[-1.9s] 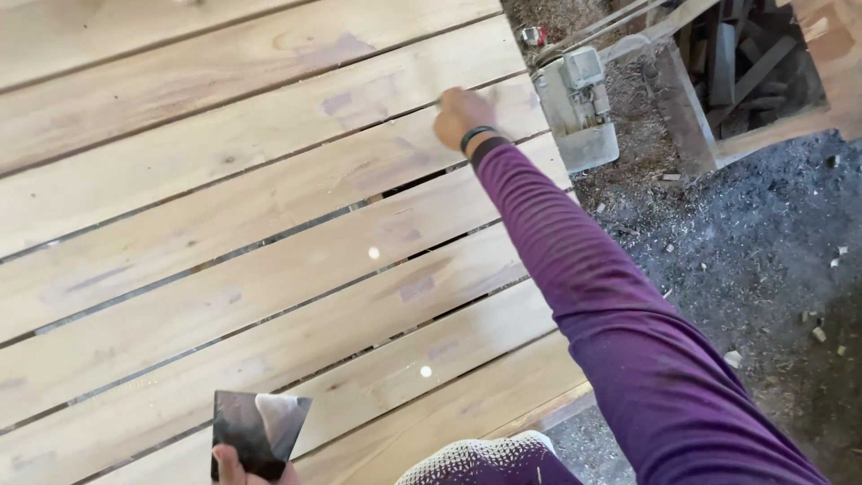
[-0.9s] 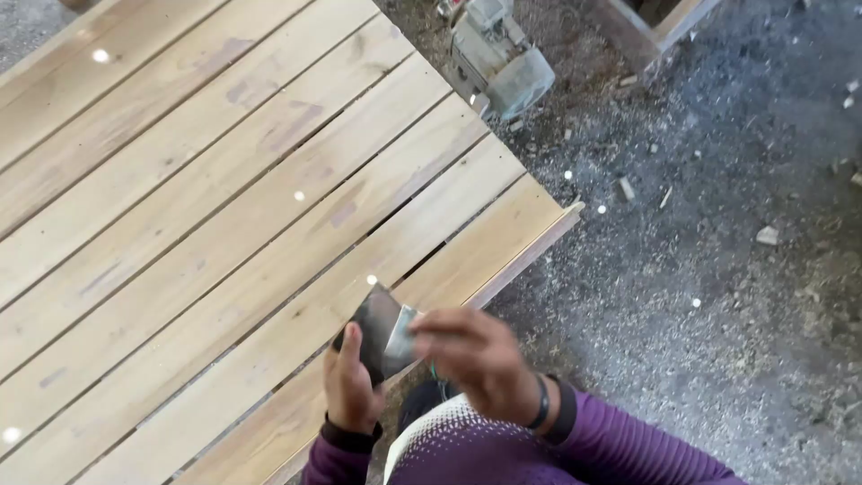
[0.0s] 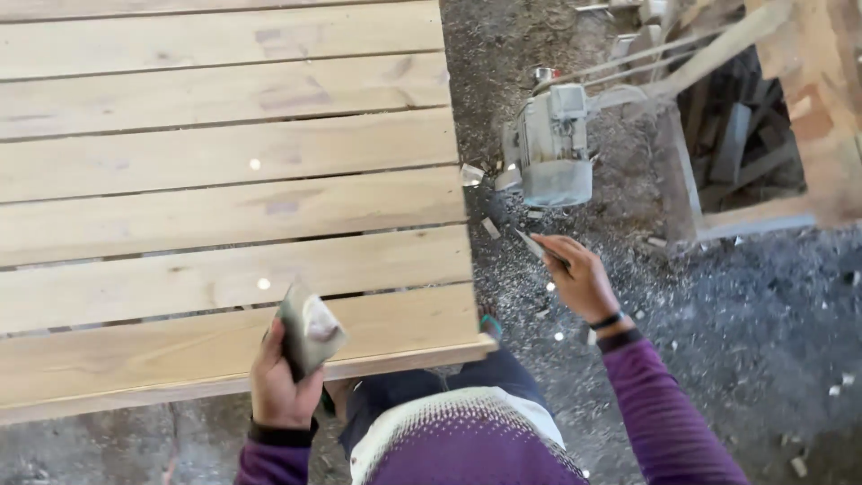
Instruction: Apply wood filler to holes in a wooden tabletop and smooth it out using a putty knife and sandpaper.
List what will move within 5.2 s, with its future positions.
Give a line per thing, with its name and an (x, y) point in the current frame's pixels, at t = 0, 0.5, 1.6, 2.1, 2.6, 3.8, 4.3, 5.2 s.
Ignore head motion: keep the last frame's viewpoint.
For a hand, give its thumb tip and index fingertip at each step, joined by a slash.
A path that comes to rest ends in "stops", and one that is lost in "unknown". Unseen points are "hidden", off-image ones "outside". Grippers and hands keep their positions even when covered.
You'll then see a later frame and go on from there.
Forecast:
wide metal scraper with filler blob: (310, 331) (338, 421) (397, 226) (402, 190) (438, 159) (502, 170) (491, 176) (498, 166)
small metal putty scraper: (543, 252) (510, 160) (397, 160) (374, 106) (360, 71) (314, 48) (324, 11) (264, 142)
left hand: (270, 326)/(291, 308) (301, 420)/(327, 393) (369, 239)/(371, 215) (394, 220)/(384, 206) (428, 188)/(414, 176) (511, 198)/(489, 195) (498, 204)/(477, 201) (506, 195)/(485, 192)
right hand: (541, 258)/(532, 235) (516, 139)/(507, 142) (434, 168)/(412, 171) (218, 65)/(227, 92) (342, 52)/(351, 75) (295, 41)/(297, 45) (308, 18)/(309, 29) (265, 127)/(266, 146)

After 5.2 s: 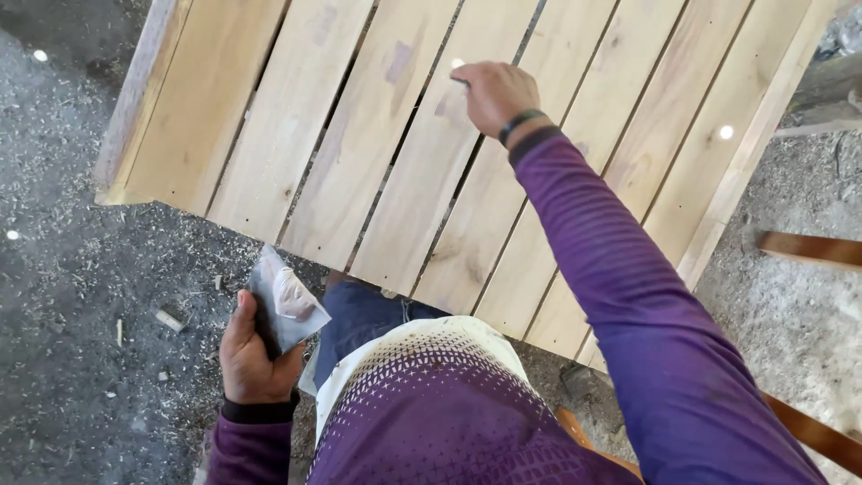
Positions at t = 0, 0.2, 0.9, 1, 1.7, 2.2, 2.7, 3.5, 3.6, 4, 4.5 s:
wide metal scraper with filler blob: (284, 304) (276, 319) (219, 281) (182, 272) (95, 268) (76, 291) (61, 287) (58, 296) (52, 296) (47, 297) (42, 291)
small metal putty scraper: (462, 79) (445, 105) (403, 268) (401, 277) (318, 255) hidden hidden (229, 238) (240, 212) hidden hidden
left hand: (241, 295)/(264, 275) (231, 317)/(255, 298) (166, 270)/(202, 253) (130, 258)/(173, 243) (44, 246)/(94, 240) (22, 270)/(75, 258) (9, 269)/(58, 260) outside/(42, 268) outside/(40, 270) outside/(35, 273) outside/(26, 270)
right hand: (475, 90)/(457, 80) (454, 108)/(433, 104) (404, 308)/(383, 287) (405, 298)/(387, 281) (339, 278)/(316, 255) (342, 261)/(331, 238) (296, 243)/(282, 228) (253, 235)/(234, 223) (249, 244)/(222, 225) (275, 233)/(256, 212) (217, 227)/(193, 211)

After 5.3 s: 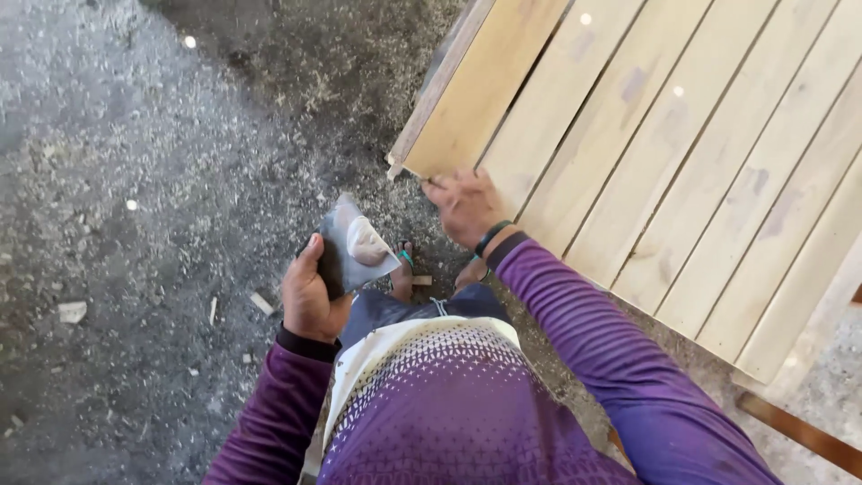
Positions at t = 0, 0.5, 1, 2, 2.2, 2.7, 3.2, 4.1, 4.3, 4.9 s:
wide metal scraper with filler blob: (353, 248) (512, 264) (453, 230) (306, 224) (310, 230) (343, 198) (551, 235) (639, 264) (648, 272) (649, 278)
small metal putty scraper: (427, 182) (523, 281) (490, 259) (467, 162) (469, 169) (495, 213) (698, 326) (735, 361) (744, 369) hidden
left hand: (316, 236)/(343, 224) (481, 311)/(498, 274) (429, 214)/(456, 218) (257, 213)/(283, 207) (265, 222)/(285, 218) (319, 175)/(337, 177) (555, 214)/(545, 199) (649, 236)/(641, 242) (659, 245)/(651, 250) (663, 253)/(652, 253)
right hand: (452, 200)/(428, 185) (528, 259)/(499, 231) (505, 294)/(515, 269) (466, 190)/(440, 174) (461, 200)/(441, 187) (514, 224)/(505, 221) (691, 348)/(697, 325) (730, 361)/(734, 340) (720, 363)/(738, 346) (756, 379)/(761, 362)

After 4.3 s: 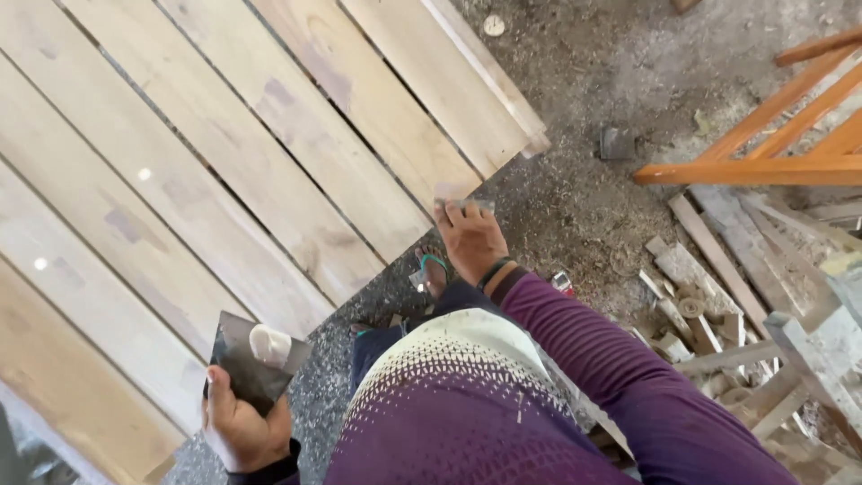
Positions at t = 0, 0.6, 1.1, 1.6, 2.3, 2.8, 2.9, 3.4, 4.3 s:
wide metal scraper with filler blob: (253, 362) (267, 355) (281, 323) (288, 330) (275, 364) outside outside outside outside
small metal putty scraper: (467, 206) hidden hidden hidden hidden (252, 430) (188, 484) outside outside
left hand: (204, 373)/(231, 353) (221, 364)/(245, 340) (233, 332)/(261, 315) (238, 333)/(264, 310) (227, 382)/(248, 347) outside outside outside outside
right hand: (450, 230)/(439, 204) (497, 178)/(485, 161) (514, 149)/(507, 138) (515, 179)/(493, 164) (509, 189)/(486, 177) (254, 436)/(226, 423) outside outside outside

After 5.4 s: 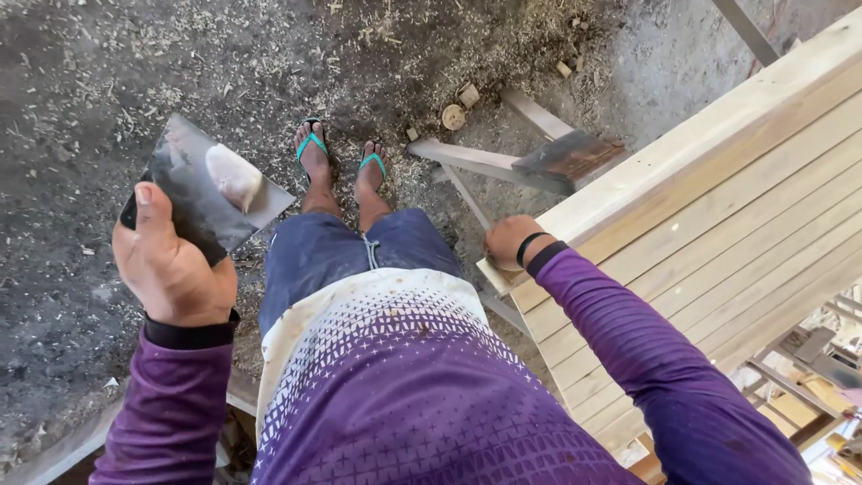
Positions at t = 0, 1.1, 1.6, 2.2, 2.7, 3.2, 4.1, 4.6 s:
wide metal scraper with filler blob: (211, 189) (130, 72) (132, 69) (118, 108) (228, 21) outside outside outside
left hand: (138, 185)/(173, 173) (55, 58)/(104, 45) (62, 58)/(100, 41) (30, 76)/(102, 80) (203, 0)/outside outside outside outside
right hand: (496, 252)/(499, 247) (583, 195)/(577, 196) (503, 261)/(512, 259) (501, 246)/(508, 245) (641, 164)/(653, 162) (647, 168)/(651, 170) (576, 179)/(571, 188) (718, 74)/(734, 73)

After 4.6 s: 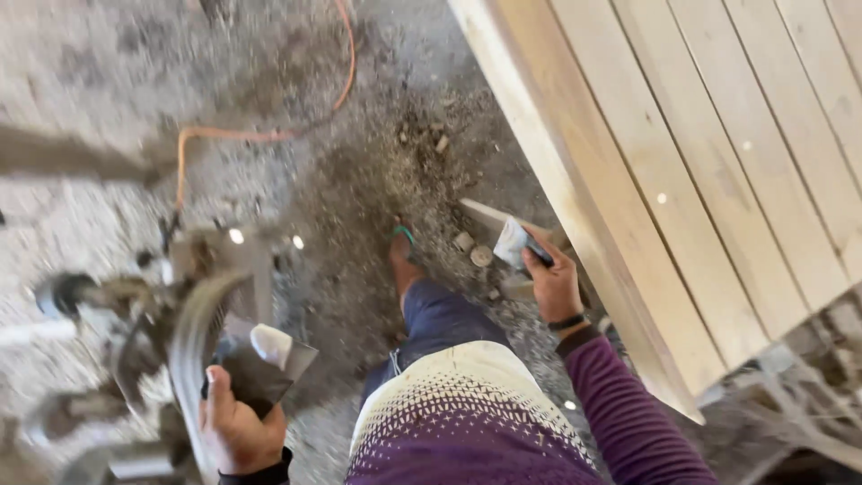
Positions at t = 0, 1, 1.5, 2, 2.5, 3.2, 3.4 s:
wide metal scraper with filler blob: (259, 366) outside outside outside outside outside outside
small metal putty scraper: (520, 245) (480, 134) (498, 102) (507, 126) (453, 67) outside (459, 32)
left hand: (269, 388)/(222, 365) outside outside outside outside outside outside
right hand: (521, 250)/(520, 228) (472, 133)/(492, 134) (483, 83)/(507, 99) (485, 127)/(509, 132) (433, 70)/(457, 75) (413, 8)/(439, 8) (432, 35)/(457, 35)

